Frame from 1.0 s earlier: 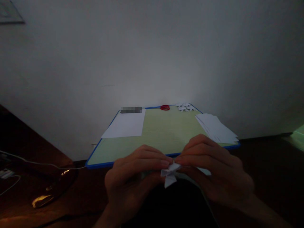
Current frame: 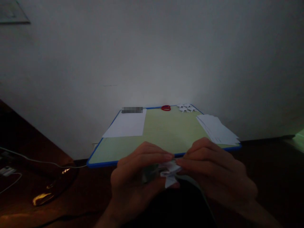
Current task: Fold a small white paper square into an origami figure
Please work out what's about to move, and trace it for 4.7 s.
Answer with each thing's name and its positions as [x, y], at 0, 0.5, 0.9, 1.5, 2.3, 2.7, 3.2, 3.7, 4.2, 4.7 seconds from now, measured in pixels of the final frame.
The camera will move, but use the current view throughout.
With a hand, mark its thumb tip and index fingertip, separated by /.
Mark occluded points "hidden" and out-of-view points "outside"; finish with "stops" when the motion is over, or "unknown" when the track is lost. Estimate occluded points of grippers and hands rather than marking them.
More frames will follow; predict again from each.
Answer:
white origami paper frog: [170, 171] [173, 167] [178, 168] [176, 169] [175, 169] [177, 170] [169, 144] [181, 155] [177, 159] [180, 163]
left hand: [178, 182]/[179, 168] [169, 170]/[170, 163] [170, 172]/[176, 167] [167, 171]/[175, 167] [175, 180]/[175, 157] [180, 181]/[182, 173] [169, 148]/[169, 146] [183, 160]/[182, 153] [181, 164]/[180, 161] [186, 168]/[180, 168]
right hand: [182, 168]/[176, 165] [182, 170]/[178, 160] [184, 167]/[182, 166] [185, 171]/[180, 169] [187, 167]/[180, 167] [188, 172]/[185, 170] [176, 145]/[175, 140] [180, 149]/[187, 149] [179, 153]/[177, 151] [183, 156]/[178, 154]

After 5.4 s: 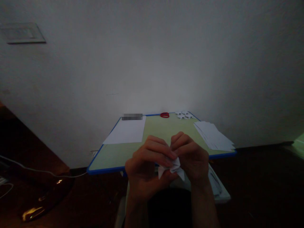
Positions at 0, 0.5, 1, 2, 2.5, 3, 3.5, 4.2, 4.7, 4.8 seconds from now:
white origami paper frog: [173, 167] [171, 168] [170, 165] [174, 157] [181, 155] [182, 155] [182, 155] [181, 154] [168, 137] [168, 138]
left hand: [183, 177]/[173, 169] [184, 175]/[167, 170] [182, 172]/[167, 168] [157, 165]/[142, 155] [157, 168]/[139, 163] [161, 165]/[136, 167] [159, 165]/[135, 165] [156, 159]/[135, 161] [149, 153]/[138, 152] [144, 152]/[138, 150]
right hand: [178, 160]/[175, 158] [172, 160]/[173, 158] [173, 157]/[173, 156] [180, 155]/[181, 152] [185, 153]/[188, 149] [185, 153]/[188, 150] [185, 153]/[188, 150] [184, 152]/[187, 149] [169, 138]/[169, 137] [169, 139]/[168, 137]

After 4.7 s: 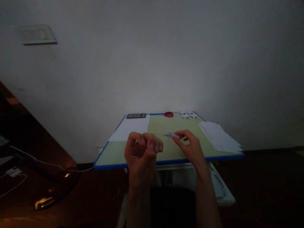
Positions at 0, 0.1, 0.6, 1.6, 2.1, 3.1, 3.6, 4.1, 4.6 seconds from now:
white origami paper frog: [172, 136] [172, 137] [169, 140] stops
left hand: [156, 150]/[144, 148] [151, 148]/[144, 146] [149, 151]/[141, 148] [167, 165]/[149, 169] [162, 152]/[149, 163] [164, 136]/[164, 137] [169, 145]/[170, 144] [139, 121]/[139, 117] [138, 119]/[138, 116]
right hand: [174, 137]/[174, 136] [174, 138]/[172, 135] [173, 141]/[170, 135] [169, 171]/[164, 163] [167, 165]/[158, 155] [180, 135]/[177, 132] [172, 143]/[169, 142] stops

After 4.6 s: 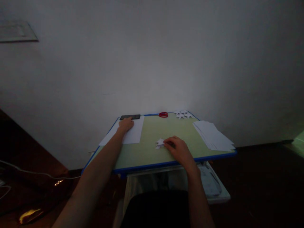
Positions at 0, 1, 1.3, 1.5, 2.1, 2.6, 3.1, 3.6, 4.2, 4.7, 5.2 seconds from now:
white origami paper frog: [161, 143] [158, 144] [157, 145] [157, 144] [158, 145] [158, 144] [156, 145] [155, 146] [152, 147] [152, 152] [154, 160]
left hand: [132, 121]/[131, 118] [157, 155]/[158, 148] [159, 157]/[159, 150] [157, 154]/[158, 148] [157, 147]/[160, 146] [156, 147]/[159, 146] [156, 148]/[159, 144] [155, 148]/[156, 148] [158, 151]/[157, 146] [157, 157]/[161, 151] [155, 161]/[159, 156]
right hand: [166, 144]/[163, 143] [165, 150]/[161, 146] [163, 153]/[160, 149] [163, 154]/[158, 148] [165, 149]/[160, 147] [164, 148]/[161, 145] [161, 147]/[160, 147] [161, 147]/[160, 146] [161, 147]/[158, 145] [162, 152]/[161, 151] [162, 159]/[160, 158]

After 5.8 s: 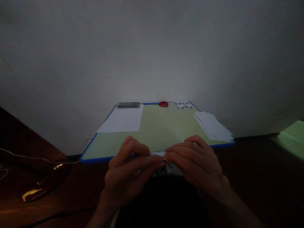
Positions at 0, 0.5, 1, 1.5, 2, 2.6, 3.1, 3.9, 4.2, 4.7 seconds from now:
white origami paper frog: [162, 158] [164, 162] [161, 161] [161, 160] [160, 166] [162, 169] [161, 170] [164, 169] [164, 164] [165, 156]
left hand: [158, 161]/[163, 157] [157, 162]/[160, 163] [154, 158]/[153, 163] [151, 163]/[154, 157] [158, 167]/[166, 160] [163, 170]/[170, 165] [162, 168]/[168, 168] [160, 175]/[161, 174] [165, 168]/[163, 163] [165, 163]/[164, 163]
right hand: [173, 161]/[166, 158] [174, 164]/[162, 163] [171, 165]/[160, 163] [172, 159]/[168, 148] [172, 164]/[165, 157] [173, 166]/[168, 161] [174, 163]/[168, 164] [174, 165]/[169, 165] [174, 165]/[172, 165] [170, 160]/[171, 159]

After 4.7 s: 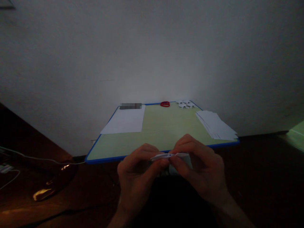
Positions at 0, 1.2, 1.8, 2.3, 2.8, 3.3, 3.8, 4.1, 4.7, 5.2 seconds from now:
white origami paper frog: [166, 156] [173, 172] [175, 176] [175, 175] [175, 178] [175, 177] [173, 176] [171, 168] [167, 135] [167, 134]
left hand: [167, 163]/[165, 163] [172, 181]/[167, 179] [175, 182]/[171, 185] [175, 182]/[170, 184] [180, 188]/[172, 187] [175, 183]/[175, 190] [167, 181]/[174, 187] [164, 172]/[169, 175] [146, 142]/[146, 142] [145, 142]/[145, 142]
right hand: [172, 159]/[172, 159] [179, 166]/[179, 159] [180, 167]/[178, 162] [180, 169]/[178, 164] [181, 169]/[179, 164] [180, 167]/[176, 163] [179, 166]/[174, 162] [176, 162]/[171, 156] [174, 135]/[169, 134] [175, 139]/[170, 136]

